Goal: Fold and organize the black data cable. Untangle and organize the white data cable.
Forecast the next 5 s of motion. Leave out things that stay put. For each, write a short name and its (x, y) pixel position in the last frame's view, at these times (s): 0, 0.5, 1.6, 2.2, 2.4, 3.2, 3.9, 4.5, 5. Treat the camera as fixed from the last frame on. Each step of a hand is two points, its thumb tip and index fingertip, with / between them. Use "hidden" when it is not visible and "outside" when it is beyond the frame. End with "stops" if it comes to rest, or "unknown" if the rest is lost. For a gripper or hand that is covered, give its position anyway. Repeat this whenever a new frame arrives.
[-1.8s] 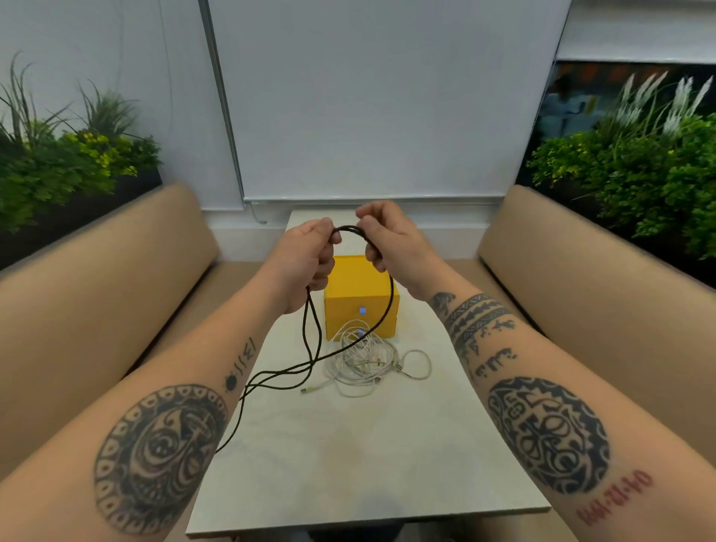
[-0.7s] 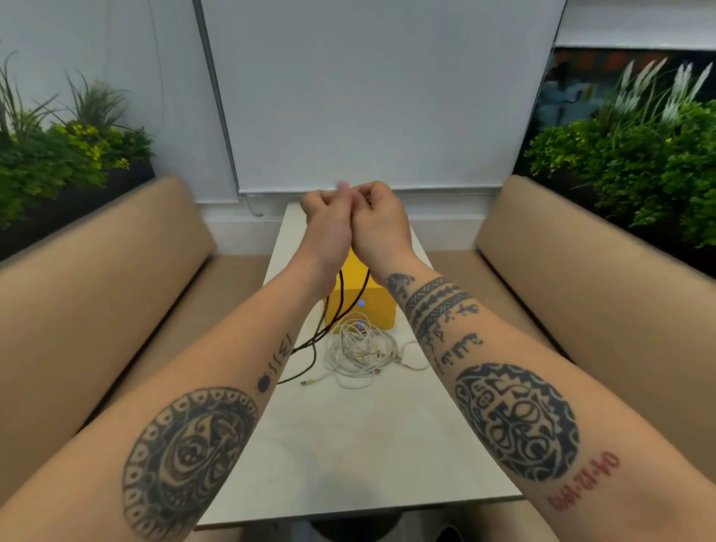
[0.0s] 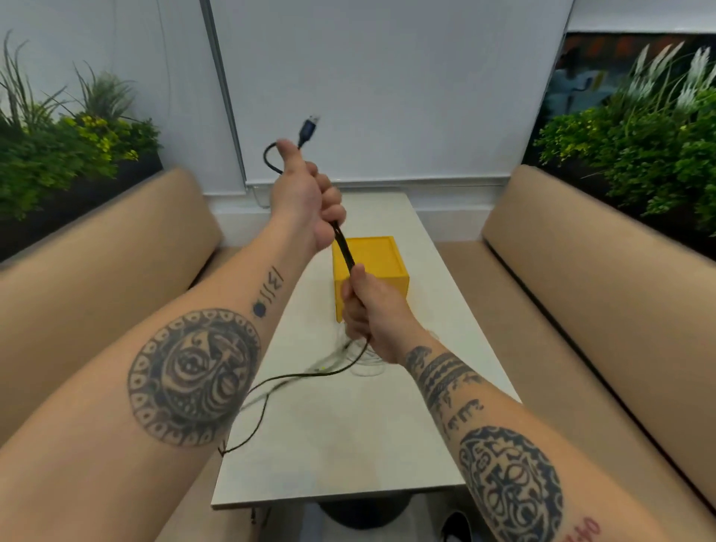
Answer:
black data cable: (360, 349) (401, 342) (403, 370) (345, 366) (330, 357) (381, 322) (363, 286) (368, 286) (360, 306)
white data cable with yellow-marked plugs: (352, 352) (352, 352) (352, 352) (368, 339) (367, 336) (403, 207) (383, 272) (368, 259) (373, 245)
left hand: (283, 138)/(305, 177) (254, 230)/(284, 255) (281, 283)/(289, 303) (250, 282)/(251, 304) (237, 266)/(250, 291) (309, 186)/(314, 203) (333, 172)/(351, 189) (313, 136)/(322, 155) (292, 136)/(295, 155)
right hand: (348, 266)/(344, 298) (462, 368)/(486, 392) (434, 356)/(447, 381) (341, 367)/(335, 364) (336, 355)/(337, 358) (446, 25)/(445, 28) (341, 171)/(343, 179) (346, 229)/(345, 234) (389, 265)/(394, 279)

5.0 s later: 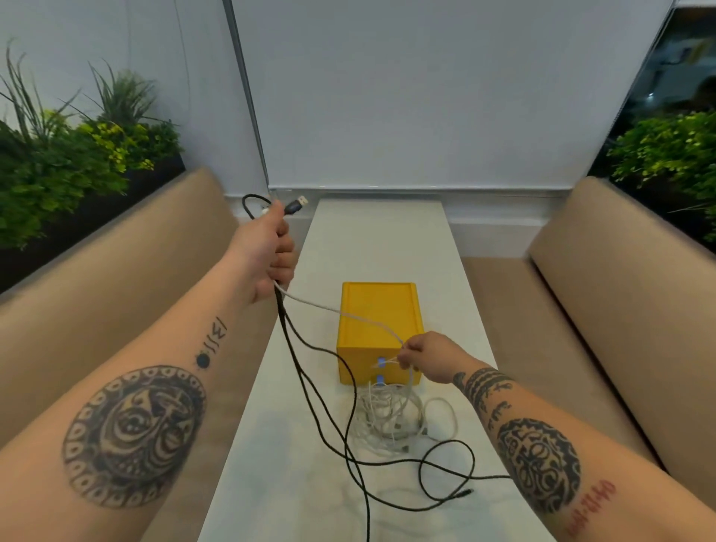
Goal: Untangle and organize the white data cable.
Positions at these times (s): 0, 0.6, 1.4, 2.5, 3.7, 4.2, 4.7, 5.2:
black data cable: (345, 445) (348, 451) (359, 417) (350, 422) (351, 417) (348, 413) (346, 413) (335, 400)
white data cable with yellow-marked plugs: (380, 326) (391, 329) (365, 298) (344, 275) (375, 308) (356, 301) (358, 294) (340, 373)
left hand: (277, 202)/(277, 232) (370, 283)/(340, 281) (315, 195)/(285, 196) (317, 176)/(285, 191) (341, 249)/(343, 259) (330, 221)/(311, 230) (334, 190)/(318, 199) (298, 126)/(291, 169)
right hand: (399, 350)/(403, 368) (366, 295)/(370, 311) (398, 345)/(397, 358) (384, 387)/(384, 394) (382, 356)/(379, 354) (397, 343)/(393, 336) (411, 332)/(399, 321) (395, 272)/(386, 279)

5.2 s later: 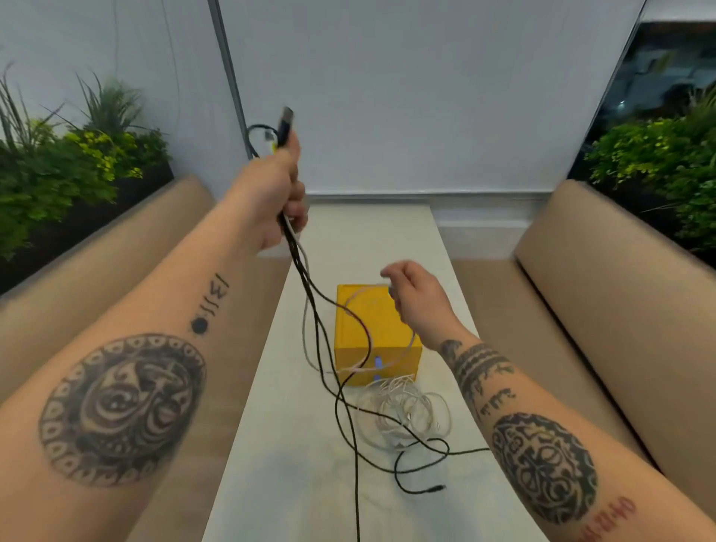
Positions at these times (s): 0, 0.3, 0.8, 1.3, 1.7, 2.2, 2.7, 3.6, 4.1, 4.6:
black data cable: (339, 393) (363, 399) (378, 380) (368, 385) (368, 363) (336, 371) (358, 274) (362, 311) (371, 290) (339, 335)
white data cable with yellow-marked plugs: (341, 369) (328, 417) (351, 418) (357, 380) (352, 362) (351, 420) (358, 278) (362, 315) (392, 337) (365, 379)
left hand: (298, 132)/(292, 173) (299, 126)/(301, 168) (326, 180)/(327, 215) (242, 333)/(236, 338) (244, 375)/(256, 371) (373, 311)/(378, 321) (299, 257)/(296, 273) (240, 271)/(245, 291) (283, 342)/(277, 357) (383, 266)/(390, 276)
right hand: (391, 270)/(382, 278) (450, 414)/(447, 419) (349, 268)/(345, 302) (407, 385)/(430, 414) (399, 347)/(425, 363) (347, 315)/(381, 338) (412, 287)/(424, 309) (459, 346)/(485, 360) (484, 252)/(485, 284) (387, 289)/(409, 308)

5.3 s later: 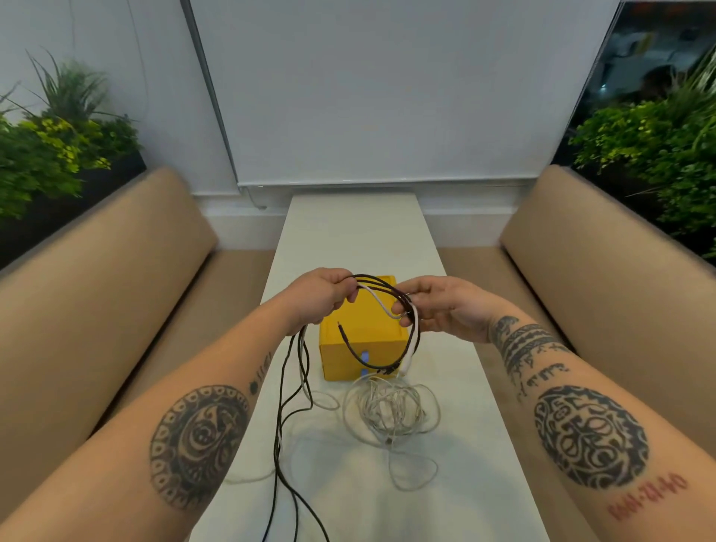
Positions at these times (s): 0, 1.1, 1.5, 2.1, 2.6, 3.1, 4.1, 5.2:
black data cable: (300, 346) (313, 347) (308, 349) (310, 349) (306, 360) (309, 363) (313, 380) (394, 421)
white data cable with yellow-marked plugs: (319, 393) (326, 400) (319, 391) (320, 391) (310, 388) (307, 385) (339, 385) (394, 422)
left hand: (351, 281)/(351, 299) (354, 276)/(345, 293) (342, 274)/(336, 293) (351, 285)/(349, 309) (348, 307)/(351, 328) (349, 312)/(346, 343) (354, 254)/(353, 278) (258, 361)/(264, 350)
right hand: (410, 302)/(393, 295) (429, 279)/(430, 320) (427, 308)/(422, 317) (394, 307)/(391, 323) (416, 286)/(420, 311) (407, 282)/(417, 307) (359, 256)/(353, 245) (421, 419)/(433, 449)

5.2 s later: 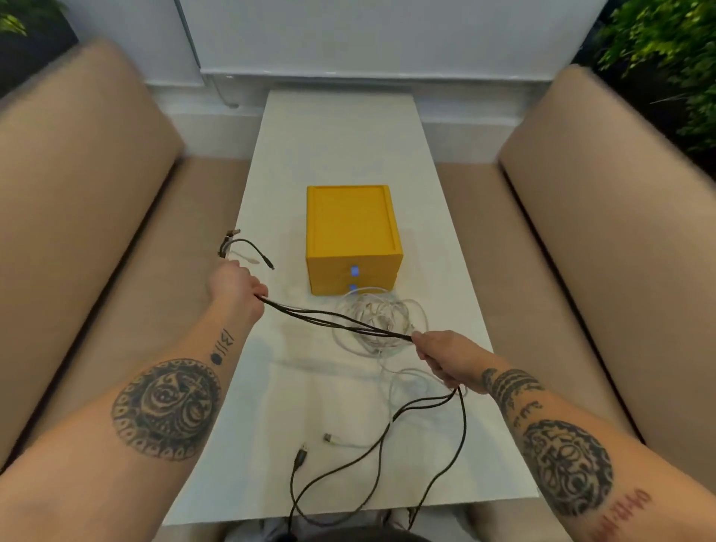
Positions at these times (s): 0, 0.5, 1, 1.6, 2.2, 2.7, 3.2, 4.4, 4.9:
black data cable: (386, 333) (406, 348) (360, 365) (362, 349) (336, 353) (295, 355) (358, 329) (391, 303) (380, 322)
white data cable with yellow-marked plugs: (386, 334) (406, 350) (360, 357) (334, 354) (330, 345) (308, 338) (352, 323) (398, 330) (386, 344)
white data cable: (377, 318) (377, 318) (377, 318) (377, 318) (360, 324) (382, 307) (384, 292) (386, 249) (363, 294)
left hand: (239, 273)/(245, 261) (243, 295)/(250, 280) (205, 303)/(220, 292) (207, 257)/(203, 257) (211, 236)/(224, 249) (219, 254)/(232, 259) (278, 206)/(281, 210) (359, 173)/(340, 165) (327, 180)/(303, 175)
right hand: (413, 332)/(423, 358) (472, 361)/(479, 387) (473, 407)/(487, 435) (473, 443)/(461, 439) (341, 289)/(337, 292) (335, 298)/(343, 297) (421, 233)/(411, 241) (409, 251)/(393, 287) (428, 337)/(425, 330)

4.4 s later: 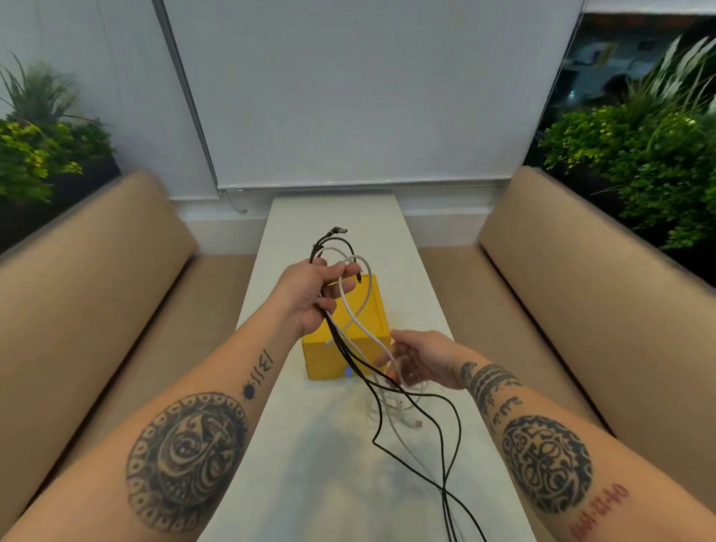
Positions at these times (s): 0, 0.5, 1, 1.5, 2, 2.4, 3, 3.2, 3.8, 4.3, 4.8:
black data cable: (375, 382) (366, 401) (358, 401) (364, 398) (364, 396) (352, 408) (350, 390) (346, 383) (365, 420) (347, 379) (340, 387)
white data cable with yellow-marked plugs: (383, 408) (372, 422) (366, 423) (372, 426) (373, 425) (355, 413) (358, 422) (352, 413) (359, 410) (359, 415) (315, 432)
white data cable: (369, 333) (352, 377) (380, 367) (390, 376) (358, 416) (328, 430) (334, 424) (320, 423) (318, 419) (333, 412) (365, 387)
left hand: (342, 272)/(325, 268) (316, 279)/(296, 278) (312, 283)/(289, 281) (321, 283)/(298, 283) (320, 280)/(296, 282) (320, 305)/(293, 300) (263, 271)/(279, 290) (269, 272)/(289, 286) (289, 265)/(314, 278) (262, 248)/(282, 262) (190, 259)/(211, 266)
right hand: (390, 334)/(379, 367) (421, 417)/(418, 410) (397, 275)/(391, 283) (403, 272)/(400, 291) (384, 314)/(394, 341) (379, 256)/(371, 253) (334, 286)/(319, 277) (310, 289)/(302, 311) (308, 288)/(304, 312) (295, 316)/(313, 333) (389, 378)/(389, 425)

